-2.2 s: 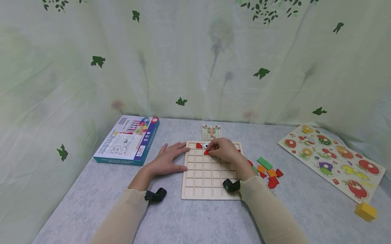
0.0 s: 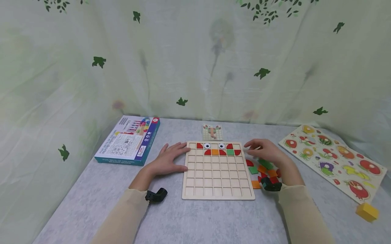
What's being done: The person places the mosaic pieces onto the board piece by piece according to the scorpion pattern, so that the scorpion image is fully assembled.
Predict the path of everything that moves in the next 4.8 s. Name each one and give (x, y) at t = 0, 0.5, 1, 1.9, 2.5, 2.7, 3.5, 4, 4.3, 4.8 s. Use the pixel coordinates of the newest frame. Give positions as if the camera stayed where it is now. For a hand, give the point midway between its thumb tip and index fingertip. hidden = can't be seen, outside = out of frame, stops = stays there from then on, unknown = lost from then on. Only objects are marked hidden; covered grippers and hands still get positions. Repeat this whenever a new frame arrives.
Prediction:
green square mosaic piece: (262, 161) (262, 161) (262, 161) (255, 154) (252, 151) (251, 149) (243, 143) (236, 144) (235, 145) (224, 144)
green square mosaic piece: (268, 166) (268, 166) (268, 166) (260, 161) (255, 158) stops
right hand: (240, 150) (250, 152) (254, 159) (249, 154) (246, 150) (245, 148) (237, 143) (231, 143) (229, 144) (219, 144)

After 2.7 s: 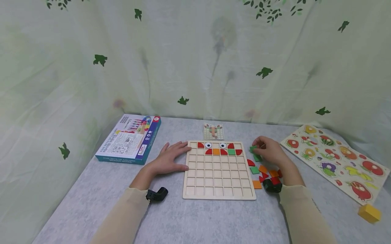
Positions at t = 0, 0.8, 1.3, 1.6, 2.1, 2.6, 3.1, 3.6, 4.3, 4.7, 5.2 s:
green square mosaic piece: (253, 149) (245, 143) (238, 144) (236, 145) (226, 144) (212, 147) (205, 148) (201, 150) stops
right hand: (247, 148) (238, 142) (232, 142) (230, 144) (220, 143) (207, 146) (198, 148) (195, 151) (195, 151) (195, 150) (200, 152)

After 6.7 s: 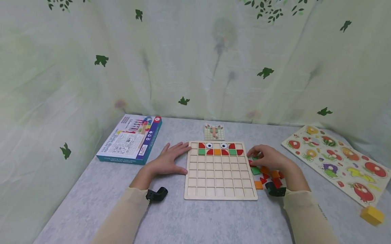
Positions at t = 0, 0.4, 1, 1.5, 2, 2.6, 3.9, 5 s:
red quarter-circle mosaic piece: (252, 163) (251, 163) (251, 159) (249, 155) (248, 150) (241, 148) (198, 149) (195, 149)
right hand: (242, 160) (243, 162) (244, 160) (241, 155) (239, 149) (233, 146) (192, 150) (187, 148)

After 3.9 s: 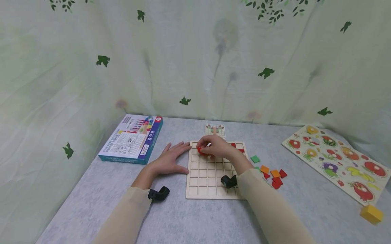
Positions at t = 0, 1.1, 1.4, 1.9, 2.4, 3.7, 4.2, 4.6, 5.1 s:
right hand: (193, 149) (189, 147) (189, 148) (189, 149) (189, 149) (196, 152) (194, 154) (195, 153) (202, 153)

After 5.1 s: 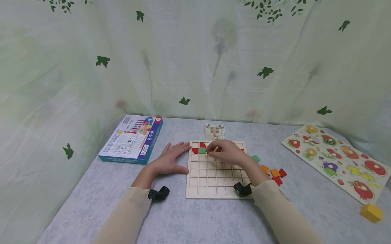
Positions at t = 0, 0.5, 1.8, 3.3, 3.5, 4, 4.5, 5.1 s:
green square mosaic piece: (255, 159) (255, 159) (255, 159) (255, 158) (255, 157) (254, 150) (246, 147) (227, 151)
right hand: (202, 153) (219, 151) (247, 153) (248, 158) (248, 158) (248, 151) (239, 148) (221, 152)

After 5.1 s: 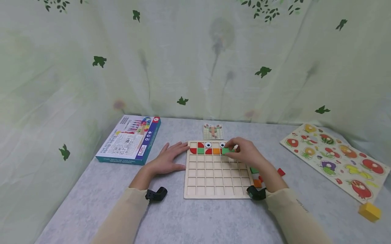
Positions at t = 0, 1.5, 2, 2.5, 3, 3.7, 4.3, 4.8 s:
green square mosaic piece: (225, 151) (209, 157) stops
right hand: (219, 152) (204, 157) (206, 157) (222, 155) (238, 156) (248, 164) (253, 167) (252, 165)

